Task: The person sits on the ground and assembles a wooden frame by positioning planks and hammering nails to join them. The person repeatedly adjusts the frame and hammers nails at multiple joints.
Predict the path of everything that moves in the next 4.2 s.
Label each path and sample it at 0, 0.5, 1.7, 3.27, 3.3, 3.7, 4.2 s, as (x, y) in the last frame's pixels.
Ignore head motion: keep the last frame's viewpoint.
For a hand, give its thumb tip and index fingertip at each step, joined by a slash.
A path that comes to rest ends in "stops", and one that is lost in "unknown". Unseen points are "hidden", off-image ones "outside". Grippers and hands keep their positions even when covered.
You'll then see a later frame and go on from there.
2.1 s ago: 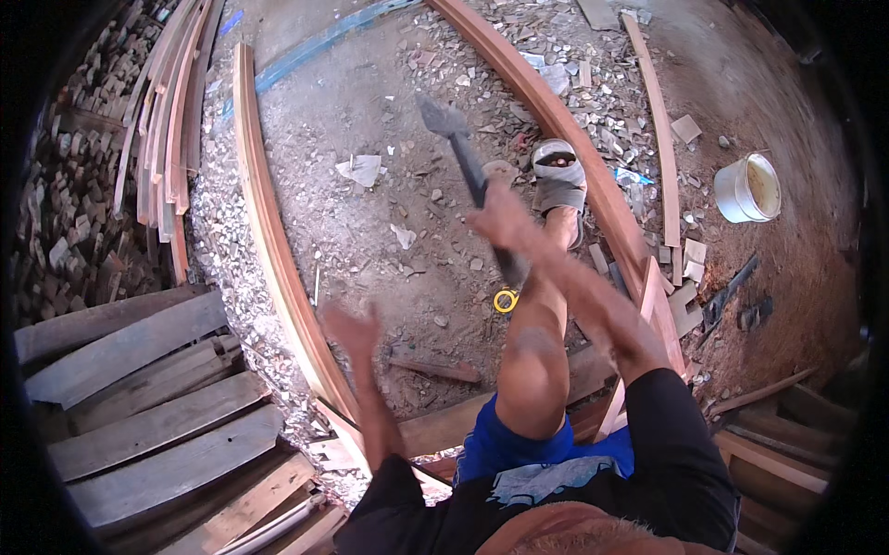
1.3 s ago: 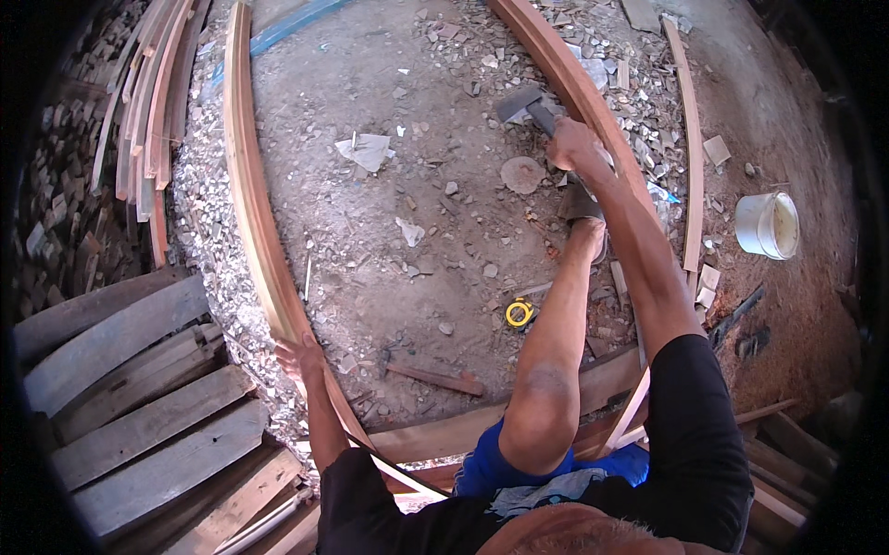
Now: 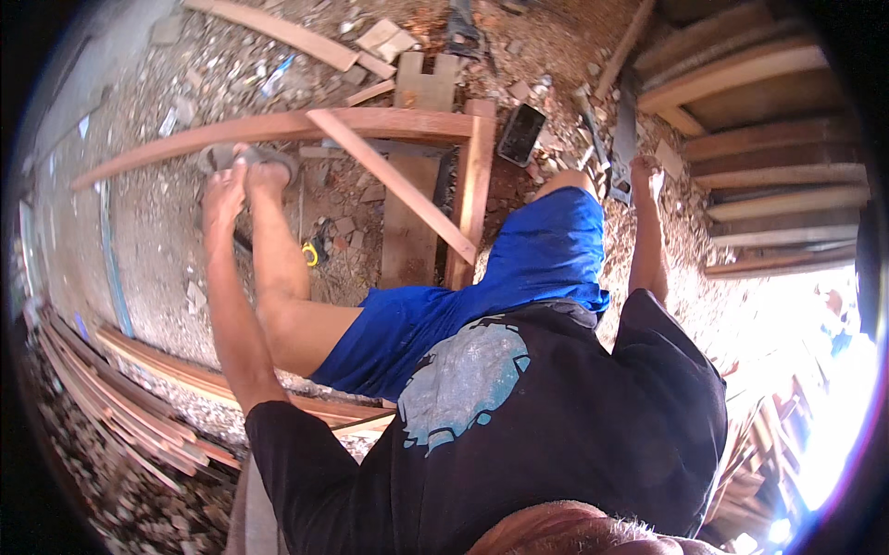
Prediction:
wooden-handled hammer: (331, 352) (331, 352) (331, 352) (331, 352) (331, 352) (331, 352) (339, 334)
thin wooden brace strip: (396, 183) (393, 204) (385, 181) stops
left hand: (240, 163)/(234, 175) (323, 129)/(300, 144) (459, 157)/(452, 149) (211, 332)/(211, 329) (221, 336)/(221, 334) (321, 373)/(317, 374) (321, 331)/(325, 326)
right hand: (636, 156)/(636, 159) (532, 138)/(530, 129) (456, 140)/(462, 144) (565, 156)/(571, 150) (561, 158)/(567, 151) (567, 129)/(563, 126) (474, 110)/(473, 103)

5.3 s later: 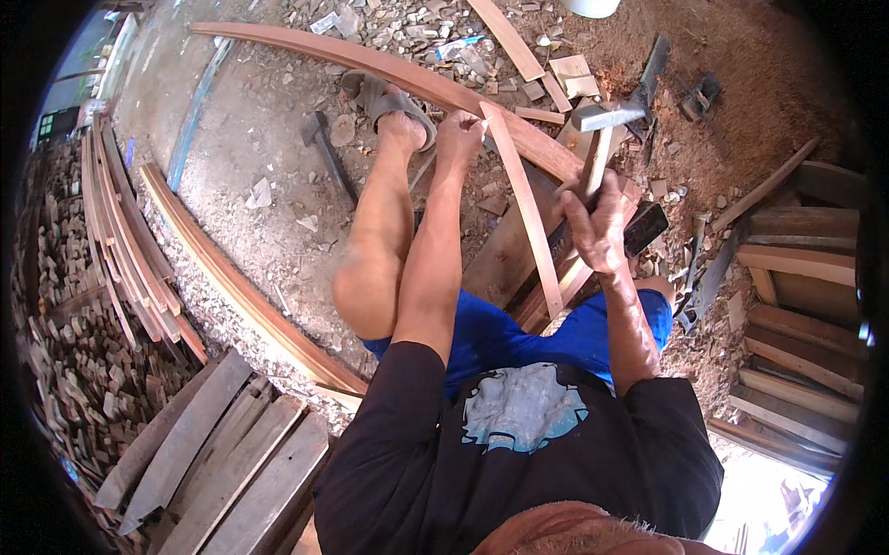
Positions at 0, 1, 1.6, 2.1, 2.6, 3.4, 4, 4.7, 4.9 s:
wooden-handled hammer: (597, 155) (526, 125) (540, 151) (519, 120) (532, 114) (514, 117) (553, 123) (550, 116) (540, 113)
left hand: (481, 123)/(480, 124) (491, 121)/(488, 124) (491, 109)/(485, 109) (493, 112)/(490, 108) (490, 113)/(487, 108) (489, 108)/(486, 105) (478, 120)/(475, 115) (485, 116)/(487, 114) (484, 116)/(485, 112)
right hand: (566, 193)/(572, 174) (532, 147)/(526, 108) (548, 182)/(552, 140) (536, 153)/(532, 110) (543, 152)/(547, 112) (533, 150)/(529, 107) (561, 165)/(567, 126) (553, 158)/(566, 121) (545, 161)/(556, 115)

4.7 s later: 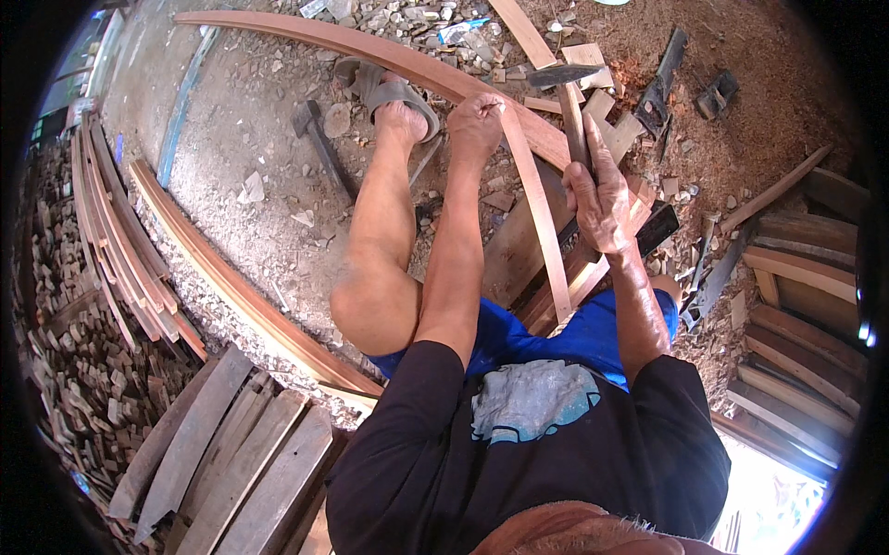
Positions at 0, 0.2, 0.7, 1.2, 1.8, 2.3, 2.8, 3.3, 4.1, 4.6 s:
wooden-handled hammer: (572, 118) (561, 114) (543, 121) (551, 119) (691, 224) (648, 180) (642, 178) (655, 172) (645, 180) (652, 182)
metal try square with black handle: hidden hidden hidden hidden (501, 147) (501, 147) (501, 147) (501, 147) (501, 147) (569, 191)
left hand: (493, 106)/(495, 104) (492, 106)/(493, 102) (500, 108)/(500, 104) (502, 113)/(503, 107) (512, 131)/(515, 142) (503, 142)/(496, 143) (430, 192)/(429, 177) (335, 275)/(340, 274) (548, 241)/(545, 230) (572, 253)/(566, 246)
right hand: (572, 163)/(586, 121) (563, 165)/(577, 115) (551, 158)/(555, 109) (561, 152)/(564, 106) (681, 225)/(675, 228) (637, 204)/(642, 193) (628, 199)/(638, 181) (638, 189)/(644, 185) (631, 193)/(628, 191) (634, 193)/(631, 202)

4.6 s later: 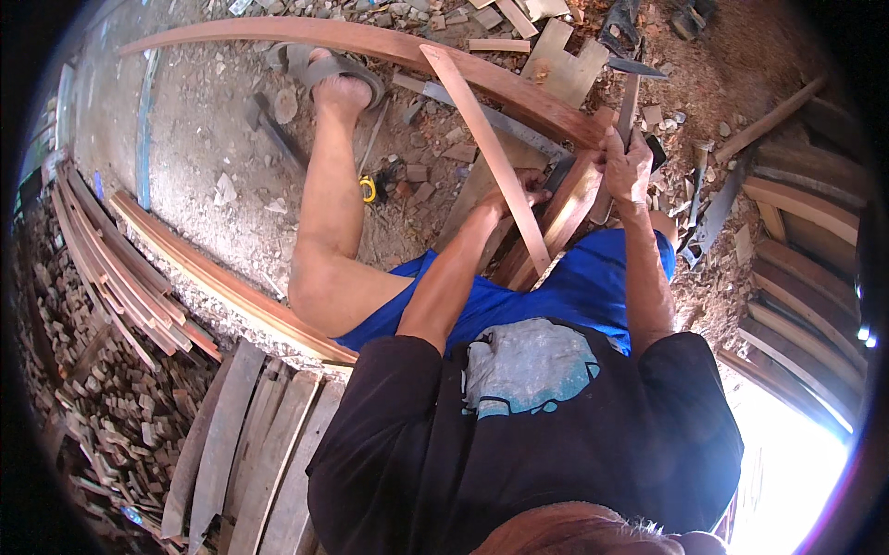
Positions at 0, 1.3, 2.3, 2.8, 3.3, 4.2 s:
wooden-handled hammer: (628, 114) (278, 99) (269, 43) (261, 52) (409, 8) (621, 41)
left hand: (551, 197)/(544, 190) (378, 108)/(373, 102) (339, 62)/(334, 60) (364, 88)/(359, 85) (566, 190)/(567, 184) (557, 188)/(555, 185)
right hand: (609, 127)/(607, 137) (300, 108)/(279, 93) (291, 46)/(282, 45) (281, 61)/(272, 60) (395, 27)/outside (625, 50)/(628, 14)

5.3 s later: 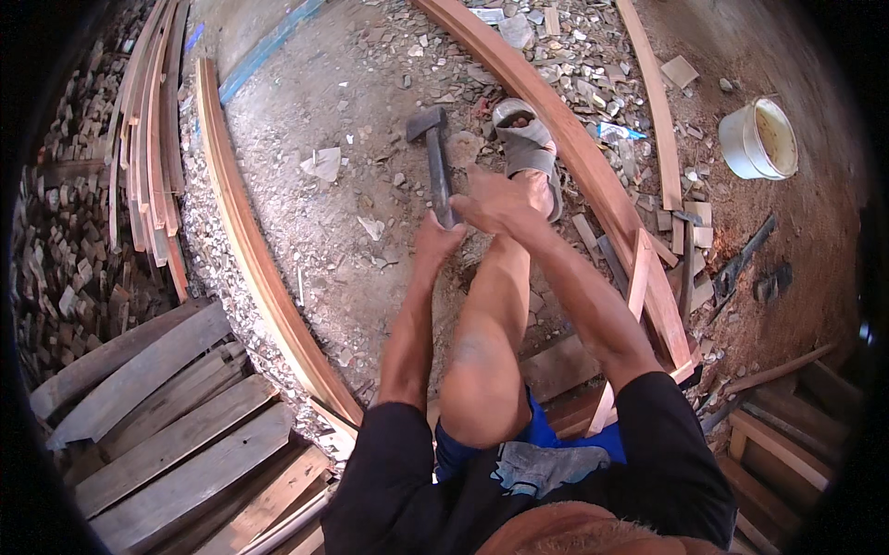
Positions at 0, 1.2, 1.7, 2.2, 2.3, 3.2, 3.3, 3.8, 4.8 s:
dark-handled hatchet: (436, 164) (467, 106) (451, 164) stops
metal try square with black handle: (615, 266) (615, 266) (615, 266) (615, 266) (615, 266) (635, 336) (638, 337) (647, 329) (652, 335)
left hand: (473, 225)/(450, 208) (448, 309)/(423, 298) (397, 251)/(387, 253) (602, 356)/(603, 343) (616, 360)/(617, 345) (603, 374)/(606, 360) (608, 372)/(607, 363) (615, 370)/(613, 363) (624, 381)/(616, 371)
right hand: (462, 200)/(472, 172) (466, 145)/(473, 111) (727, 288)/(731, 280) (692, 314)/(692, 311) (691, 314)/(692, 312) stops

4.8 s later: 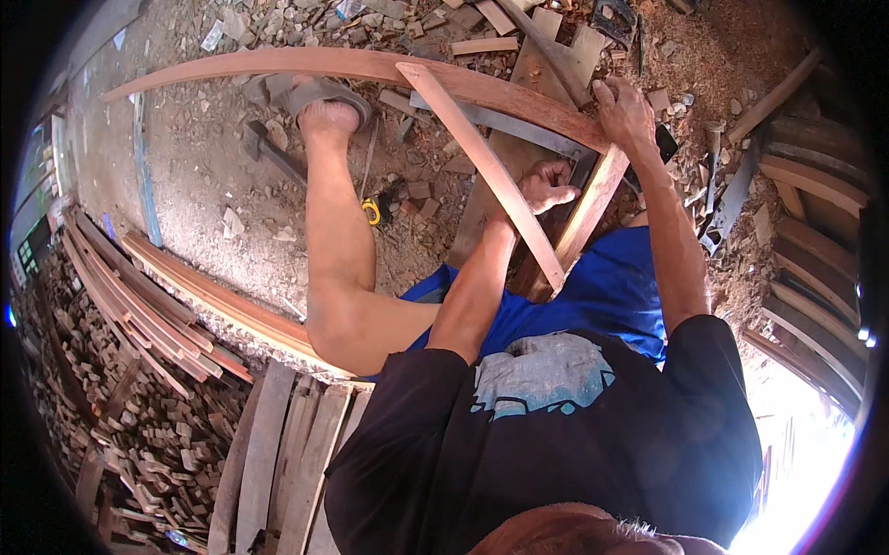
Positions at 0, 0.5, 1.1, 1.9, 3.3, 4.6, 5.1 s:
wooden-handled hammer: (542, 46) (542, 46) (542, 46) (542, 46) (503, 45) (449, 26) (660, 101)
metal try square with black handle: (539, 136) (536, 129) (531, 128) (523, 125) (528, 136) stops
left hand: (575, 195)/(557, 191) (582, 191)/(561, 183) (583, 190)/(560, 184) (586, 188)/(568, 186) (471, 77)/(414, 74) (477, 78)/(415, 75) (457, 83)/(423, 69)
right hand: (595, 83)/(610, 79) (596, 78)/(611, 75) (593, 75)/(606, 72) (605, 77)/(617, 78) (540, 99)/(538, 48) (496, 84)/(493, 45) (512, 134)/(529, 95)

